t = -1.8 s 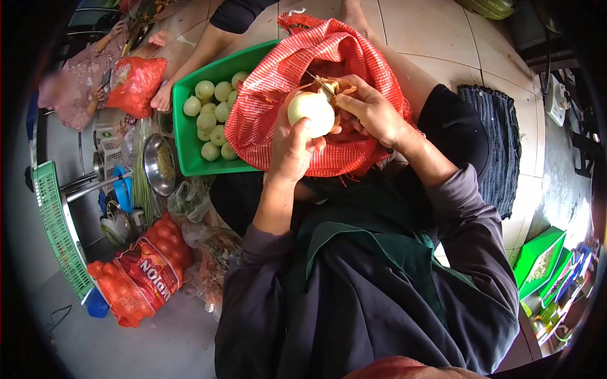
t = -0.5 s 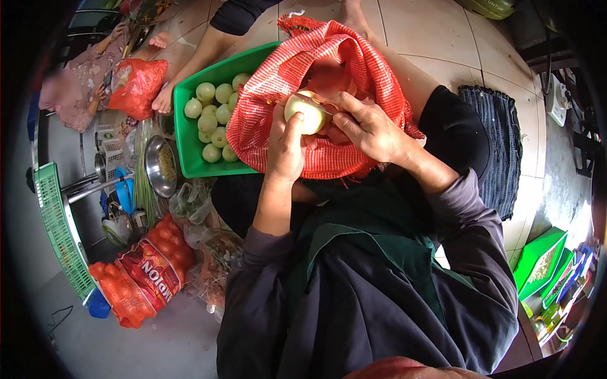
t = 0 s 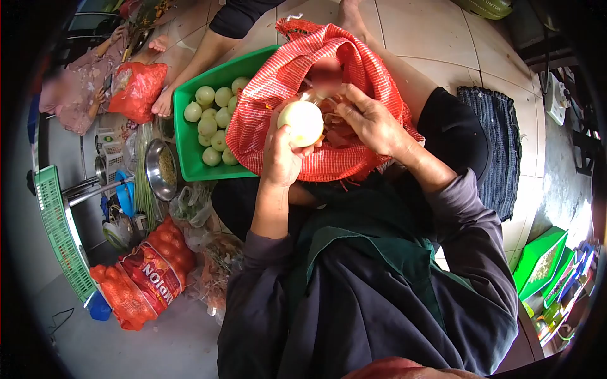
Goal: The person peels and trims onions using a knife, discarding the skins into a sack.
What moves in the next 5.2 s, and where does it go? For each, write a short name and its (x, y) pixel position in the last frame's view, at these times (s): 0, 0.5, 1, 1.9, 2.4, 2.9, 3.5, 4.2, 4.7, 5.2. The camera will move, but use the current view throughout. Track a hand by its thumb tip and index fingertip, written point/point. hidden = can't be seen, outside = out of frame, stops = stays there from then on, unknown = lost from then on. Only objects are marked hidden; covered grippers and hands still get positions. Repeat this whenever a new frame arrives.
peeled white onion: (301, 123) (302, 121) (307, 127) (309, 135) (305, 129) (303, 114) (307, 122) (294, 115) (301, 112) (286, 118)
small kitchen knife: (330, 99) (324, 114) (330, 110) (323, 115) (327, 120) (328, 111) (328, 100) (333, 96) (318, 116) (331, 96)
left hand: (285, 122)/(297, 102) (299, 122)/(292, 97) (318, 129)/(301, 99) (315, 139)/(301, 106) (295, 118)/(293, 102) (292, 114)/(293, 94) (295, 121)/(295, 95) (281, 115)/(289, 97) (294, 113)/(300, 97) (258, 111)/(294, 99)
right hand: (340, 103)/(327, 86) (339, 120)/(325, 98) (340, 117)/(324, 99) (338, 118)/(322, 100) (340, 126)/(320, 111) (341, 121)/(329, 99) (345, 112)/(332, 96) (346, 107)/(332, 92) (335, 130)/(318, 104) (345, 108)/(334, 92)

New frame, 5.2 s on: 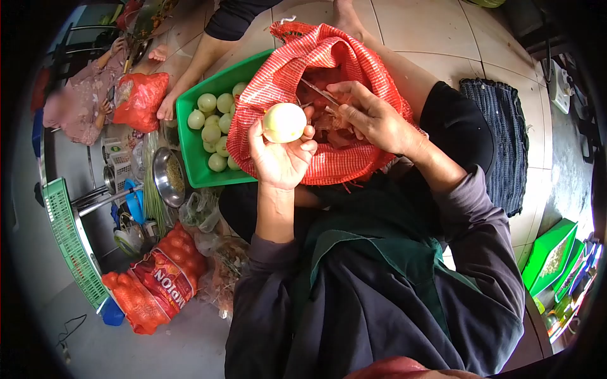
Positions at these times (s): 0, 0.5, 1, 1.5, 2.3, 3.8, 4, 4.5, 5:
peeled white onion: (284, 123) (289, 131) (291, 124) (294, 128) (293, 125) (298, 127) (292, 132) (298, 132) (297, 126)
small kitchen knife: (328, 98) (332, 90) (331, 104) (324, 118) (314, 137) (326, 96) (331, 85) (347, 84) (317, 130)
left hand: (256, 118)/(290, 103) (254, 123)/(290, 108) (254, 118)/(297, 108) (269, 113)/(304, 107) (266, 114)/(291, 108) (311, 132)/(294, 112) (288, 146)/(291, 107) (296, 139)/(290, 104) (308, 135)/(286, 100)
right hand: (343, 109)/(331, 93) (344, 102)/(334, 97) (345, 116)/(326, 108) (337, 124)/(317, 106) (329, 146)/(312, 116) (341, 106)/(326, 90) (346, 98)/(332, 80) (354, 93)/(339, 79) (334, 139)/(316, 108)

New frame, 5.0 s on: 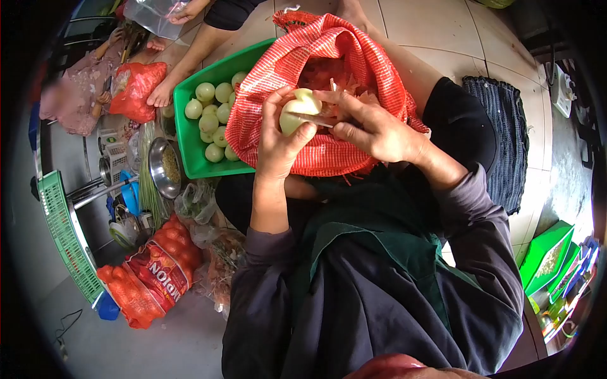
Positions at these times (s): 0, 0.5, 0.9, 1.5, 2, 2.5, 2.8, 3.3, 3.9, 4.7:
peeled white onion: (300, 116) (298, 117) (298, 114) (304, 118) (305, 115) (308, 119) (304, 121) (287, 112) (303, 109) (287, 108)
small kitchen knife: (321, 120) (319, 115) (322, 107) (324, 110) (323, 116) (329, 107) (328, 104) (330, 87) (321, 108) (325, 100)
left hand: (311, 125)/(289, 89) (319, 119)/(284, 91) (310, 117)/(282, 91) (315, 126)/(285, 90) (318, 131)/(287, 86) (316, 132)/(288, 86) (301, 129)/(286, 87) (274, 119)/(269, 84) (302, 115)/(285, 94) (255, 111)/(281, 90)
right hand: (338, 130)/(320, 98) (334, 126)/(314, 99) (337, 114)/(320, 91) (338, 120)/(317, 95) (335, 125)/(328, 91) (338, 117)/(320, 96) (338, 110)/(321, 93) (346, 96)/(336, 87) (336, 116)/(316, 88) (338, 109)/(330, 87)

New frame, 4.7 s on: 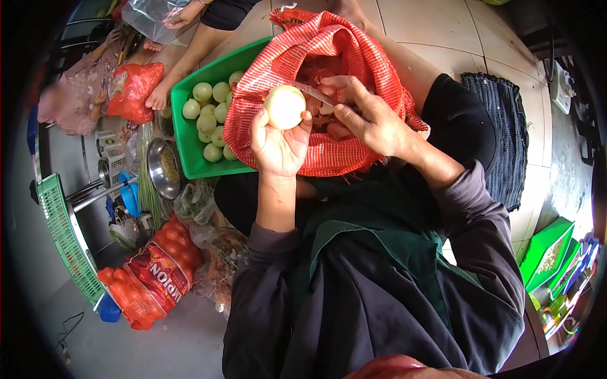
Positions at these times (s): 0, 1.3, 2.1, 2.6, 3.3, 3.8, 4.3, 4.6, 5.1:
peeled white onion: (285, 107) (305, 110) (313, 112) (315, 120) (300, 114) (295, 121) (266, 162) (224, 174) (223, 137)
small kitchen knife: (322, 98) (322, 112) (318, 100) (331, 80) (317, 108) (331, 82) (334, 80) (330, 86) (337, 78)
left hand: (252, 110)/(278, 88) (292, 111)/(291, 93) (304, 108)/(301, 96) (292, 123)/(305, 97) (303, 115)/(290, 93) (288, 116)/(285, 93) (278, 175)/(276, 120) (233, 180)/(222, 129) (195, 110)/(170, 96)
right hand: (336, 107)/(328, 85) (331, 123)/(321, 94) (334, 112)/(326, 93) (341, 87)/(337, 81) (337, 113)/(320, 89) (344, 91)/(329, 73) (348, 92)/(342, 85) (344, 95)/(340, 94) (349, 88)/(341, 88)

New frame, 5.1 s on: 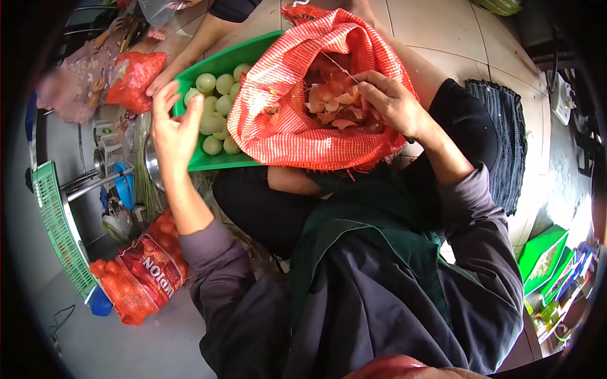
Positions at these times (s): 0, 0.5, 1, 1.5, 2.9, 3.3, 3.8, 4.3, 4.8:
small kitchen knife: (349, 75) (350, 72) (349, 73) (349, 73) (352, 85) (354, 82) (357, 80) (363, 75) (367, 75)
left hand: (202, 98)/(177, 82) (347, 100)/(340, 94) (332, 60)/(329, 48) (331, 103)/(338, 100) (347, 99)/(347, 95) (353, 109)/(360, 99) (361, 109)/(358, 88) (354, 108)/(356, 92) (348, 110)/(349, 99)
right hand: (361, 85)/(352, 86) (364, 83)/(350, 81) (362, 84)/(351, 83) (364, 84)/(350, 84) (366, 96)/(359, 93) (368, 94)/(361, 92) (369, 90)/(366, 87) (375, 84)/(371, 83) (378, 85)/(378, 83)

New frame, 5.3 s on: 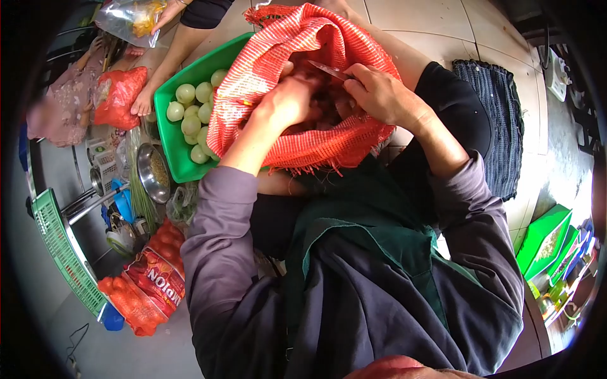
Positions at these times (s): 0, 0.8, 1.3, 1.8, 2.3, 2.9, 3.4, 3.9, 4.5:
small kitchen knife: (338, 74) (336, 77) (336, 74) (369, 50) (386, 33) (420, 28) (395, 30) (379, 34) (332, 81)
red striped woven sack: (303, 88) (303, 88) (303, 88) (303, 88) (316, 89) (325, 80) (324, 84) (319, 89) (312, 87)
left hand: (313, 110)/(320, 80) (320, 97)/(318, 76) (324, 103)/(322, 84) (350, 87)/(341, 76) (366, 91)/(363, 75) (338, 73)/(337, 62) (357, 69)/(355, 63) (350, 100)/(350, 68) (322, 91)/(304, 73)
right hand: (347, 93)/(350, 85) (349, 87)/(348, 77) (347, 85)/(346, 75) (355, 70)/(360, 57) (376, 55)/(379, 31) (398, 43)/(408, 20) (389, 54)/(392, 27) (376, 58)/(385, 22) (330, 99)/(324, 64)

